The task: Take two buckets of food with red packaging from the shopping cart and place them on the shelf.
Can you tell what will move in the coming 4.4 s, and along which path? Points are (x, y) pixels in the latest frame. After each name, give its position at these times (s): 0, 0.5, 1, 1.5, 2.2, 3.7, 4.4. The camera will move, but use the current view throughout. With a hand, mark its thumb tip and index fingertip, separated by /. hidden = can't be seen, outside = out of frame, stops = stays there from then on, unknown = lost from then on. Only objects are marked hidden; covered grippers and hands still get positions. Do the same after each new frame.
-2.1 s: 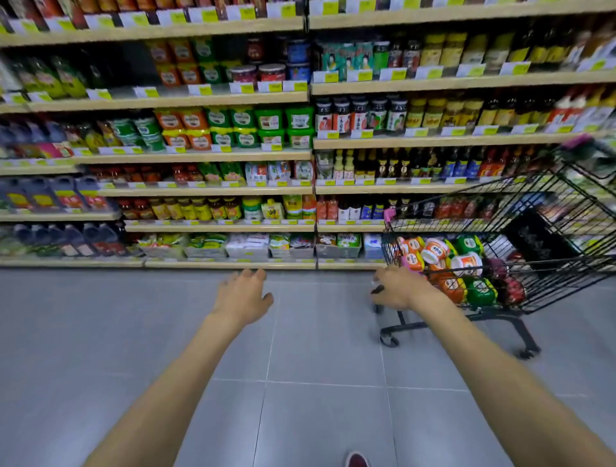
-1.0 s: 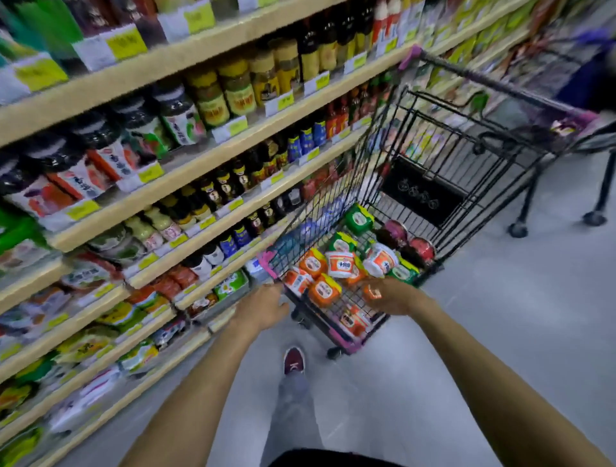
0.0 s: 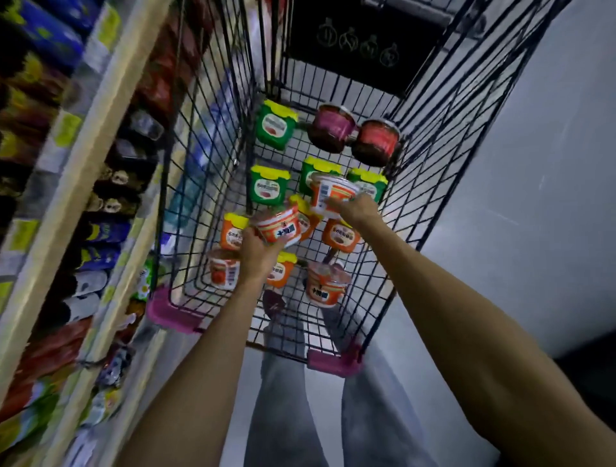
red and white round tub: (279, 226) (275, 220) (259, 225) (172, 216) hidden hidden hidden
red and white round tub: (333, 195) (332, 195) (336, 205) (283, 161) hidden hidden hidden
left hand: (289, 242)/(266, 231) (293, 225)/(261, 224) (277, 232)/(240, 223) (209, 240)/(99, 213) unknown
right hand: (326, 200)/(338, 208) (320, 199)/(335, 205) (322, 215)/(341, 211) (278, 196)/(309, 173) unknown

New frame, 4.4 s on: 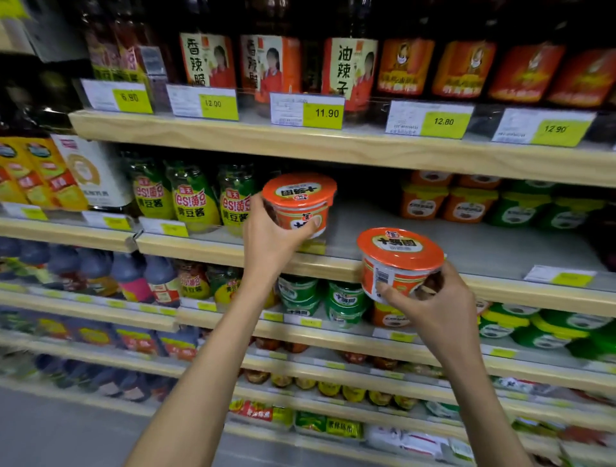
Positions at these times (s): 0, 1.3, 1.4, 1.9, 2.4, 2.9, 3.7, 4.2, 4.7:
red and white round tub: (299, 203) (295, 215) stops
red and white round tub: (398, 266) (358, 213) (354, 214) (354, 218) stops
left hand: (317, 220)/(276, 195) (295, 231)/(261, 219) (286, 235)/(253, 214) (251, 299)/(241, 263) (272, 318)/(264, 291) (390, 345)/(385, 310) outside outside outside
right hand: (381, 290)/(412, 258) (342, 225)/(380, 212) (338, 226)/(378, 213) (334, 225)/(378, 228) (363, 262)/(389, 243) (463, 368)/(485, 338) outside outside outside

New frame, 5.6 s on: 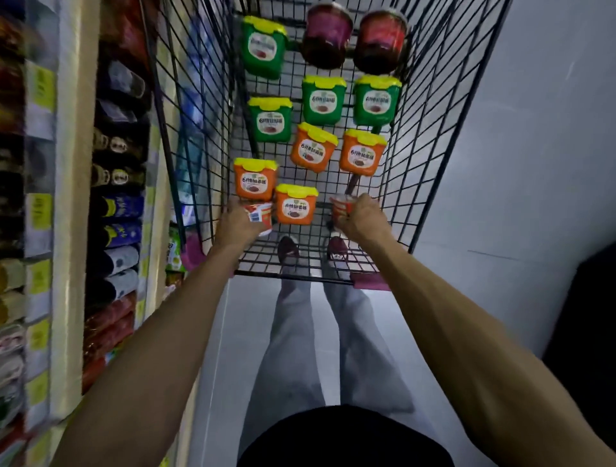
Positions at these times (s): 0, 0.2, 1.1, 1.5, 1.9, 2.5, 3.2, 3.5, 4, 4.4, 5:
red and white round tub: (258, 217) (255, 218) (253, 211) (148, 152) outside outside outside outside hidden hidden hidden
red and white round tub: (344, 209) (349, 211) (344, 202) (318, 99) outside hidden hidden hidden hidden hidden hidden
left hand: (268, 226)/(242, 205) (267, 223)/(234, 207) (267, 217)/(223, 198) (186, 168)/(59, 145) outside unknown
right hand: (335, 220)/(354, 205) (334, 210)/(372, 201) (326, 220)/(371, 187) (292, 150)/(364, 38) unknown

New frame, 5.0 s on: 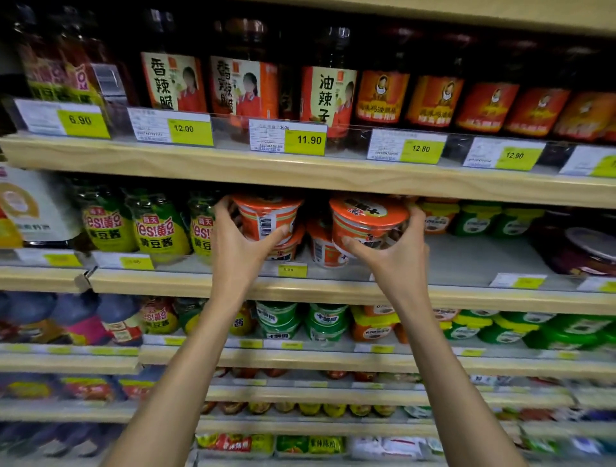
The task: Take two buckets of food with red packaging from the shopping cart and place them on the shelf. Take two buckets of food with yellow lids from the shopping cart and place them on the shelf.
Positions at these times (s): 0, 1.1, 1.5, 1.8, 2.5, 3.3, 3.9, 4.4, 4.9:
red and white round tub: (368, 222) (340, 216) stops
left hand: (286, 227)/(234, 197) (274, 270)/(240, 228) (315, 322)/(298, 275) (430, 359)/(415, 316) outside outside outside outside outside
right hand: (344, 238)/(395, 203) (336, 258)/(377, 209) (379, 313)/(398, 275) (487, 378)/(511, 343) outside outside outside outside outside

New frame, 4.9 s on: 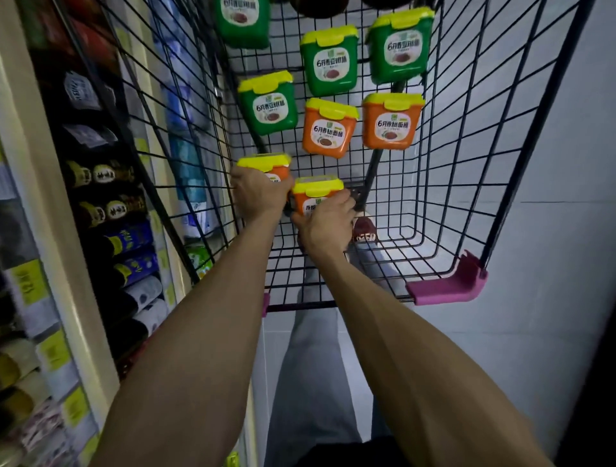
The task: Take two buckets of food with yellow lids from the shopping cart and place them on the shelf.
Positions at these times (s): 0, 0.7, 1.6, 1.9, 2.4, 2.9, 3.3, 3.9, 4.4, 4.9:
orange tub with yellow lid: (267, 170) (290, 182) hidden outside outside outside outside outside outside outside
orange tub with yellow lid: (317, 196) (391, 182) hidden hidden hidden hidden hidden hidden hidden hidden
left hand: (295, 175)/(241, 170) (326, 205)/(246, 177) unknown
right hand: (291, 213)/(344, 193) (357, 220)/(427, 168) unknown

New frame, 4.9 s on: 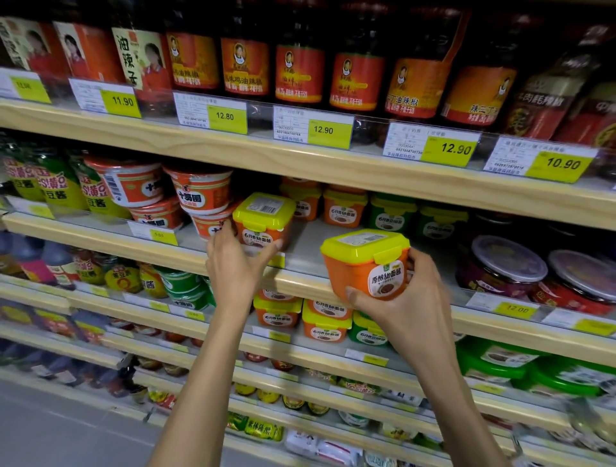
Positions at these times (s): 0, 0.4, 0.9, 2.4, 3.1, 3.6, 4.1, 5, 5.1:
orange tub with yellow lid: (367, 266) (323, 235) (318, 225) (325, 251) hidden hidden hidden hidden hidden
left hand: (280, 237)/(237, 223) (242, 244)/(230, 227) (247, 241)/(242, 227) (444, 426)/(442, 384) outside outside outside outside outside
right hand: (346, 294)/(396, 247) (304, 253)/(362, 223) (299, 235)/(357, 228) outside outside outside outside outside outside

